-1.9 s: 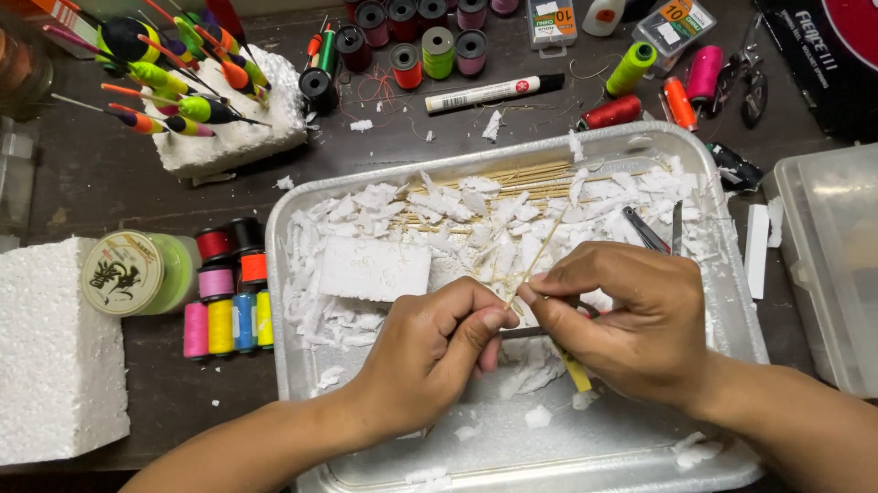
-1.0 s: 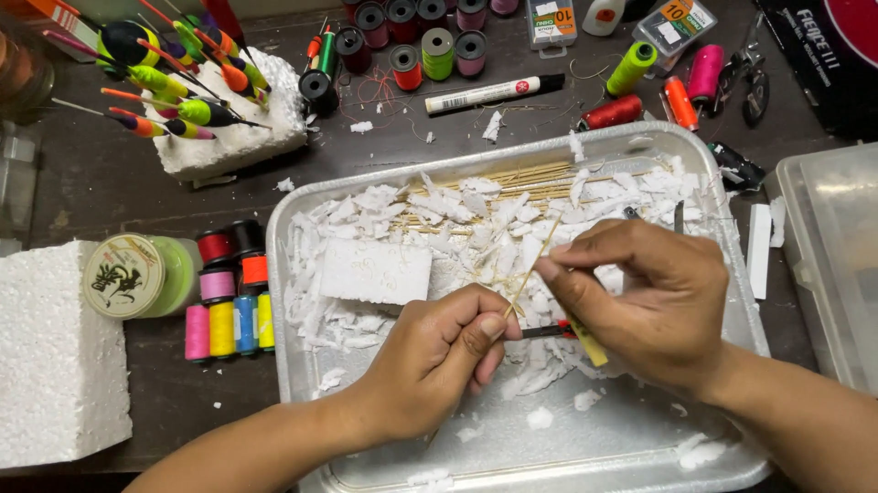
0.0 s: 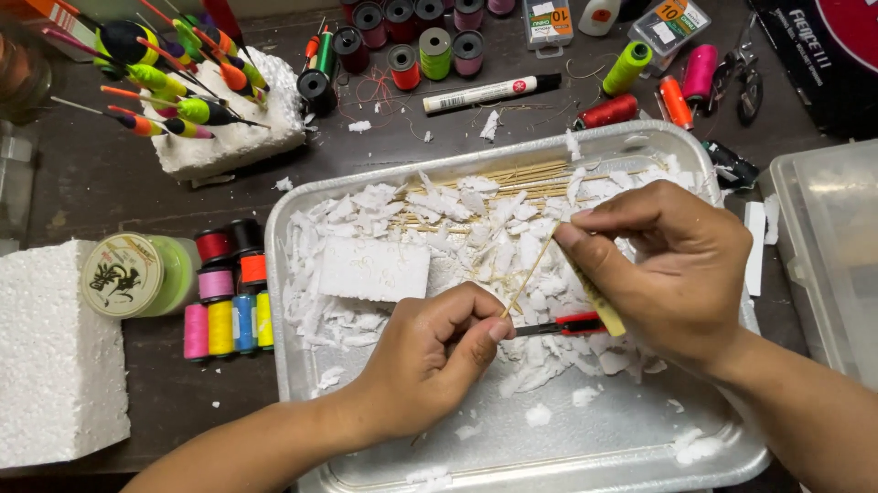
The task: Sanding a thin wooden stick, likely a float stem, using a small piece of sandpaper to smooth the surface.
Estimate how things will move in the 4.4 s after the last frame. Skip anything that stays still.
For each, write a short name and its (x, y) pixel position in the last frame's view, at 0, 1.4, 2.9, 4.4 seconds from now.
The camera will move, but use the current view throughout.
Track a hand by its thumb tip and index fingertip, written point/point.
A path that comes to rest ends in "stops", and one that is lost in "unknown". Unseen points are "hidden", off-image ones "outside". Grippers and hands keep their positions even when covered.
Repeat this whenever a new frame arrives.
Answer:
thin wooden stick: (502, 318) (494, 315) (493, 322) (482, 296)
small yellow-backed sandpaper piece: (593, 290) (568, 354) (565, 372) (600, 269)
left hand: (506, 325)/(500, 344) (505, 330)/(489, 330) (509, 333)/(488, 332) (486, 302)/(489, 310)
right hand: (565, 234)/(581, 221) (518, 291)/(533, 283) (516, 304)/(515, 301) (585, 212)/(605, 197)

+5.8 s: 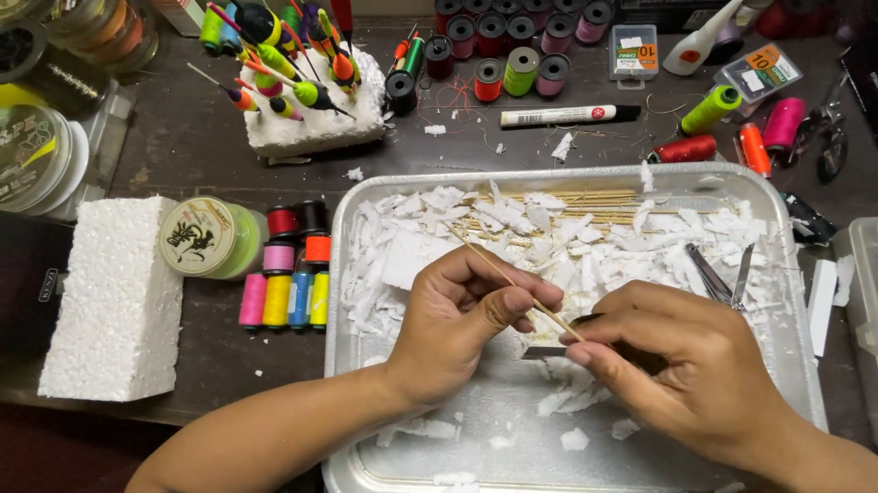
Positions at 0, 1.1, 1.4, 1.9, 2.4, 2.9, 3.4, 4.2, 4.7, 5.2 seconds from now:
thin wooden stick: (535, 303) (532, 293) (547, 282) (538, 326) (554, 334) (570, 340) (564, 341) (569, 337) stops
small yellow-backed sandpaper piece: (624, 345) (629, 333) (637, 333) (637, 306) (659, 320) (653, 340) (641, 361) (632, 376) (633, 384) (633, 398)
left hand: (531, 294)/(524, 293) (513, 272)/(508, 275) (471, 241)/(467, 230) (535, 287)/(531, 289) (565, 319)/(569, 322) (573, 342)/(573, 338) (574, 345)/(565, 338) (575, 349)/(563, 344) (578, 350)/(561, 346) (581, 357)/(561, 350)
right hand: (576, 350)/(574, 340) (592, 340)/(596, 351) (599, 341)/(604, 366) (615, 303)/(596, 298) (640, 278)/(644, 266) (620, 289)/(647, 278) (604, 302)/(632, 292) (590, 327)/(605, 316) (590, 328)/(611, 324) (588, 337)/(613, 332)

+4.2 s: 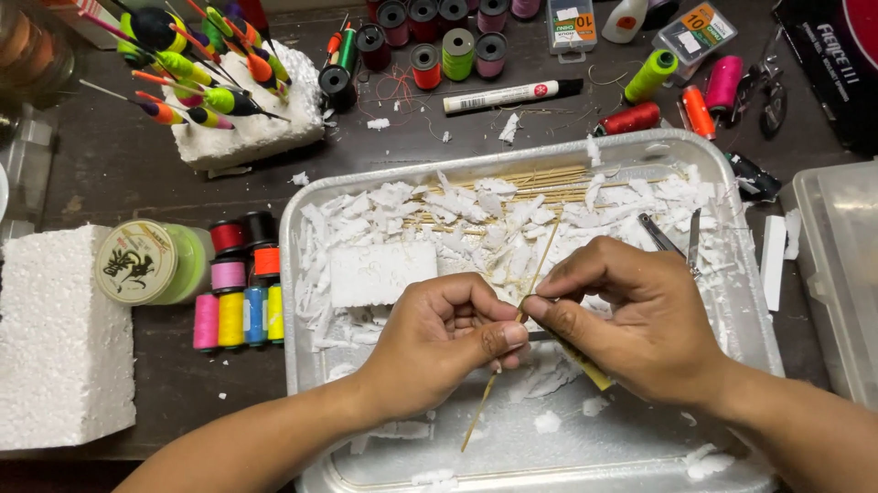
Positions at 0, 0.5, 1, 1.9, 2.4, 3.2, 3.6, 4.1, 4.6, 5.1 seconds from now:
small yellow-backed sandpaper piece: (579, 356) (581, 363) (581, 378) (581, 378) (584, 380) (583, 382) (588, 373) stops
left hand: (523, 335)/(512, 331) (526, 336)/(510, 333) (529, 343)/(510, 337) (530, 341)/(511, 333) (530, 338)/(521, 334) (528, 332)/(530, 330) (525, 328)/(531, 331) (524, 318)/(523, 338) (523, 321)/(523, 343) (531, 337)/(532, 332)
right hand: (535, 311)/(549, 298) (536, 312)/(556, 305) (534, 321)/(557, 314) (534, 313)/(559, 314) (540, 315)/(565, 314) (541, 318)/(567, 320) (552, 304)/(579, 305) (559, 302)/(583, 303) (557, 304)/(581, 305) (553, 298)/(580, 302)

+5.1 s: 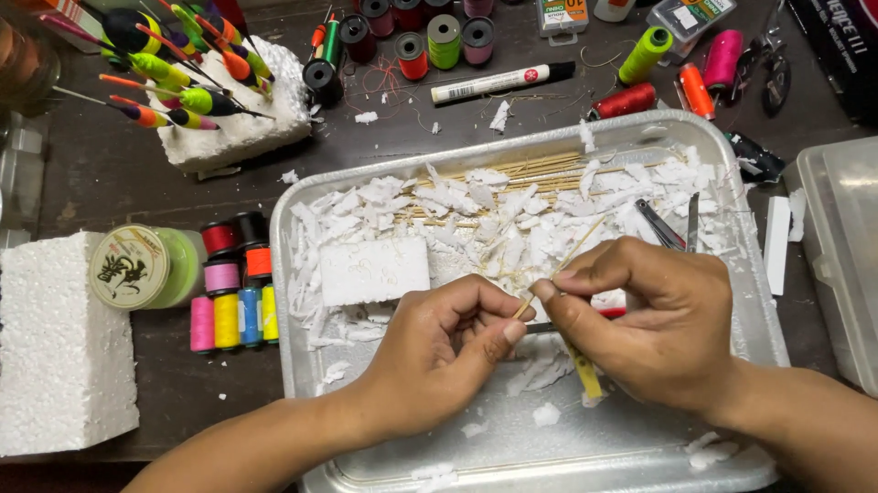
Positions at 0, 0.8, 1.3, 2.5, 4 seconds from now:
small yellow-backed sandpaper piece: (580, 364) (582, 366) (581, 381) (583, 388) (594, 392)
left hand: (521, 330)/(524, 325) (518, 322)/(521, 335) (518, 326)/(516, 343) (522, 334)/(521, 341) (516, 324)/(529, 349)
right hand: (544, 290)/(571, 293) (537, 297)/(573, 303) (529, 313)/(561, 316) (530, 318)/(569, 331) (533, 320)/(579, 331)

